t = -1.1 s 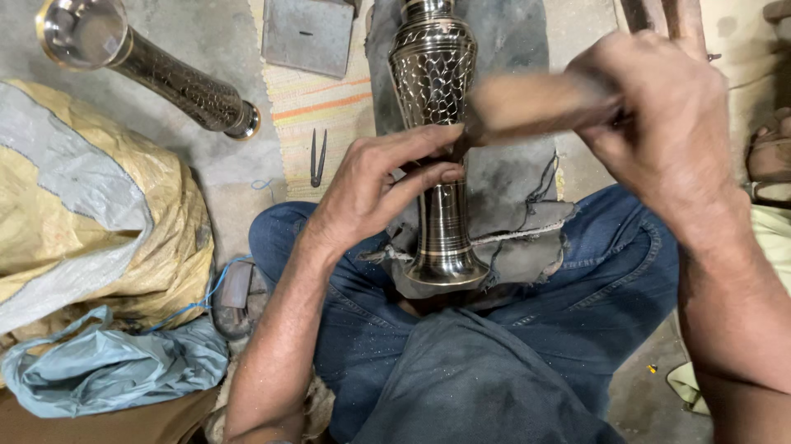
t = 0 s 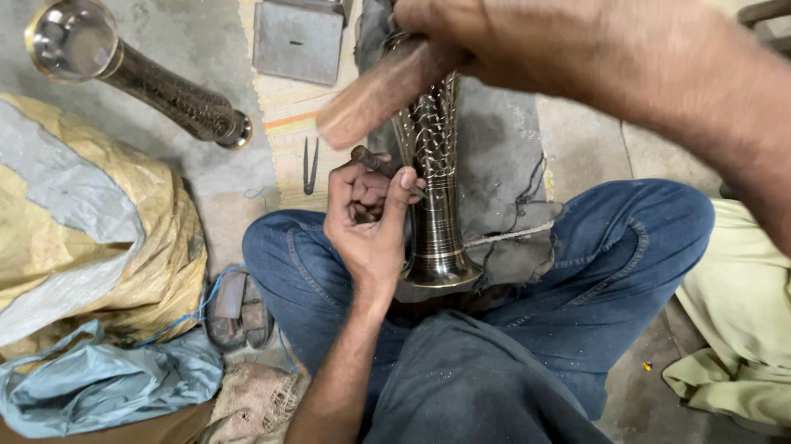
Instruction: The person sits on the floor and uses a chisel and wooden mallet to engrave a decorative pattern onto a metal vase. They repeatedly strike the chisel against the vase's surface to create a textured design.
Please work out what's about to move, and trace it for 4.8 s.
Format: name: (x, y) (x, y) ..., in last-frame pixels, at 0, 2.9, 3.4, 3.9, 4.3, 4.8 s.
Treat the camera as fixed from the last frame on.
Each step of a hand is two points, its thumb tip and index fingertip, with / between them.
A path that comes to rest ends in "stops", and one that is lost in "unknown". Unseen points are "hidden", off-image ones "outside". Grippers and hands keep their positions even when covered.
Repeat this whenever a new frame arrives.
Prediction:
wooden mallet stick: hidden hidden (492, 53) (488, 65) (538, 60) (577, 138)
metal chisel: (386, 169) (375, 205) (424, 146) (419, 157) (447, 140) (502, 153)
left hand: (405, 172)/(383, 160) (384, 199)/(373, 186) (437, 161)/(410, 135) (439, 164)/(409, 150) (461, 160)/(444, 126) (495, 179)/(498, 137)

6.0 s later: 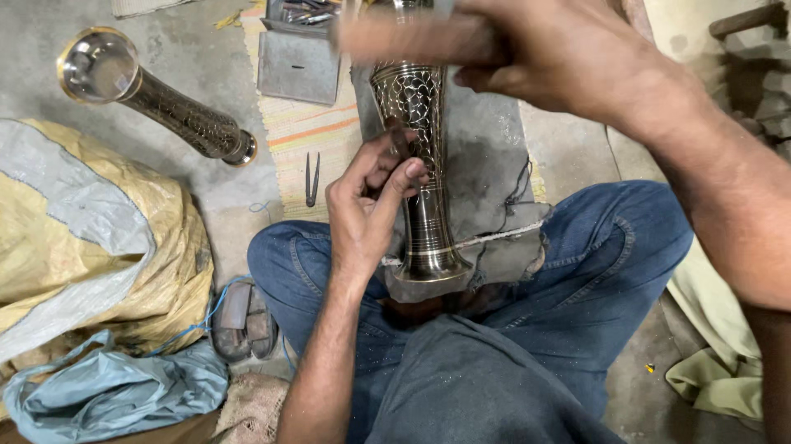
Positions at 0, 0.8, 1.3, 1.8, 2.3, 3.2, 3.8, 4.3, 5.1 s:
wooden mallet stick: (451, 39) (406, 87) (522, 95) (556, 163) (540, 161) (422, 65) (424, 91) (444, 89) (585, 150)
metal chisel: (403, 150) (394, 170) (443, 147) (477, 166) (464, 172) (402, 159) (394, 172) (414, 164) (470, 171)
left hand: (412, 166)/(401, 131) (412, 173)/(383, 155) (448, 174)/(437, 133) (468, 192)/(479, 155) (453, 191)/(464, 157) (414, 174)/(400, 145) (409, 179)/(389, 156) (426, 181)/(405, 151) (465, 197)/(474, 158)
right hand: (470, 80)/(470, 33) (455, 83)/(435, 51) (527, 117)/(535, 85) (543, 168)/(557, 155) (538, 159)/(553, 149) (463, 77)/(450, 45) (456, 71)/(451, 58) (481, 92)/(470, 60) (544, 161)/(566, 149)

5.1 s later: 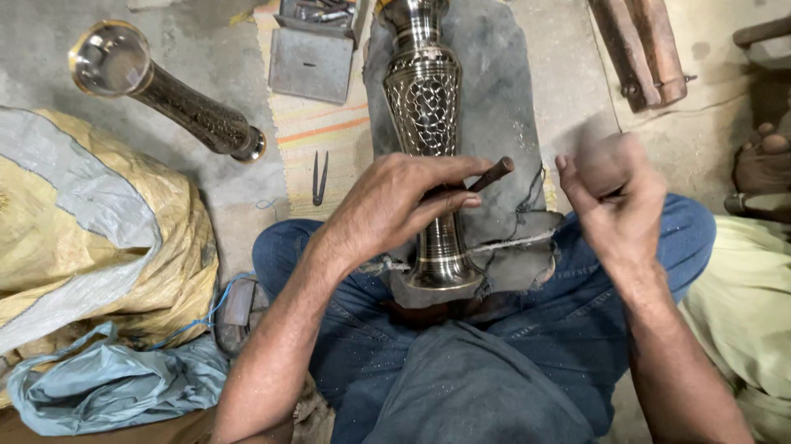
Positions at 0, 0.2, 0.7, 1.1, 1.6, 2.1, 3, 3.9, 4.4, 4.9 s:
wooden mallet stick: (602, 163) (600, 170) (514, 263) (477, 278) (541, 127) (521, 77) (525, 124) (582, 177) (570, 154) (510, 95)
metal chisel: (482, 181) (484, 188) (391, 148) (412, 168) (453, 158) (447, 159) (443, 167) (501, 199) (451, 167) (438, 167)
left hand: (475, 208)/(486, 167) (475, 211)/(491, 171) (403, 170)/(399, 140) (426, 180)/(411, 144) (462, 181)/(447, 141) (460, 182)/(440, 152) (466, 187)/(450, 156) (488, 225)/(504, 194) (455, 190)/(455, 150) (446, 190)/(432, 157)
right hand: (559, 173)/(581, 161) (559, 180)/(585, 164) (516, 267)/(520, 237) (483, 299)/(485, 254) (555, 161)/(559, 112) (535, 123)/(537, 71) (544, 137)/(547, 95) (556, 190)/(569, 180) (550, 165)/(572, 138) (529, 129)/(539, 96)

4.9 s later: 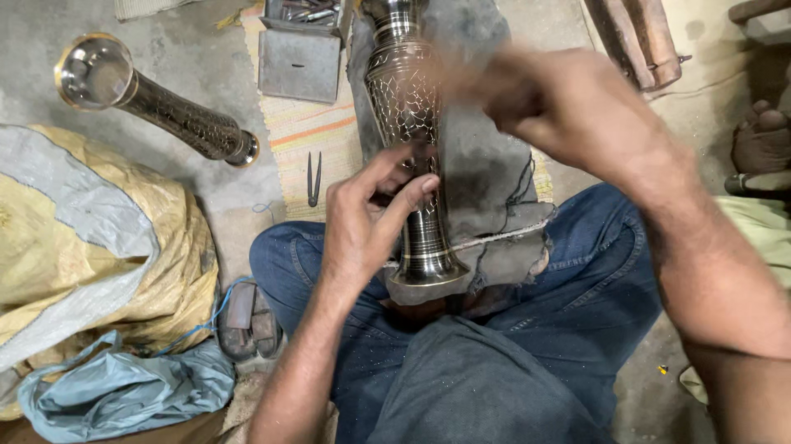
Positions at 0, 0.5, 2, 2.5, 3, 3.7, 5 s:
wooden mallet stick: (488, 86) (433, 112) (584, 154) (542, 189) (540, 142) (477, 115) (466, 257)
metal chisel: (420, 163) (395, 186) (467, 189) (468, 202) (432, 167) (419, 170) (415, 168)
left hand: (429, 186)/(414, 153) (412, 193)/(387, 172) (459, 216)/(474, 179) (456, 226)/(481, 192) (433, 194)/(439, 152) (422, 192)/(411, 160) (424, 185)/(407, 158)
right hand: (510, 119)/(517, 85) (466, 113)/(451, 71) (546, 174)/(557, 165) (538, 169)/(560, 170) (534, 141)/(550, 124) (500, 121)/(505, 81) (476, 285)/(479, 239)

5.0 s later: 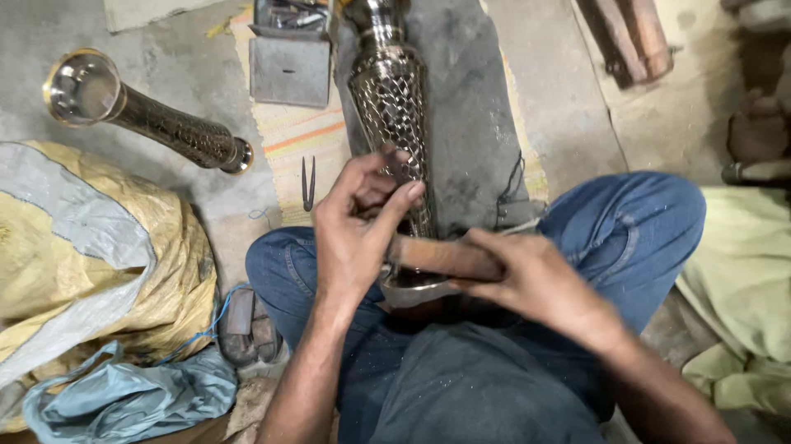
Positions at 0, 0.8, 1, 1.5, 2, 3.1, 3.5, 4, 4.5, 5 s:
wooden mallet stick: (457, 259) (516, 153) (531, 174) (574, 172) (561, 161) (438, 109) (441, 112) (540, 114) (537, 224) (532, 189)
metal chisel: (400, 173) (453, 174) (466, 183) (480, 206) (454, 171) (393, 181) (385, 191) (444, 178) (460, 211) (416, 170)
left hand: (409, 190)/(392, 163) (459, 202)/(453, 161) (466, 208)/(470, 170) (470, 228)/(485, 193) (454, 203)/(454, 161) (407, 191)/(380, 160) (400, 195)/(382, 186) (439, 208)/(440, 165) (444, 231)/(467, 196) (421, 204)/(430, 173)
right hand: (467, 288)/(470, 241) (519, 161)/(523, 147) (526, 176)/(534, 160) (530, 173)/(548, 171) (532, 166)/(554, 149) (466, 114)/(455, 73) (459, 115)/(437, 79) (521, 162)/(533, 137) (534, 180)/(554, 185) (532, 187)/(540, 163)

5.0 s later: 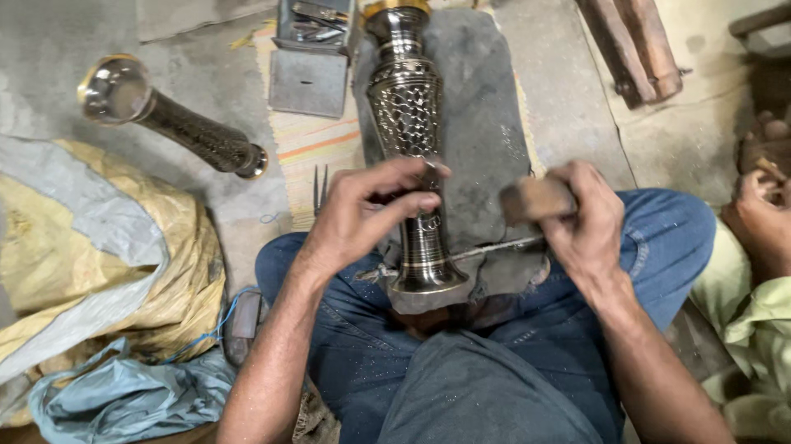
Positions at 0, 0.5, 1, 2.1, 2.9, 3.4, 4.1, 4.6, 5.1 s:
wooden mallet stick: (541, 200) (615, 158) (527, 156) (382, 110) (531, 218) (555, 158) (588, 231) (578, 209) (585, 213)
metal chisel: (429, 176) (461, 202) (438, 191) (377, 199) (448, 183) (484, 175) (499, 211) (492, 182) (496, 203)
left hand: (433, 210)/(443, 180) (446, 224)/(467, 189) (433, 213)/(441, 173) (395, 207)/(375, 195) (454, 202)/(438, 165) (485, 197)/(480, 158) (481, 230)/(504, 202) (484, 210)/(493, 173) (475, 222)/(497, 197)
right hand: (542, 198)/(550, 175) (545, 163)/(567, 157) (532, 159)/(547, 144) (429, 110)/(410, 90) (515, 256)/(517, 201) (548, 190)/(571, 145) (556, 272)/(575, 235) (555, 237)/(582, 213) (554, 245)/(576, 218)

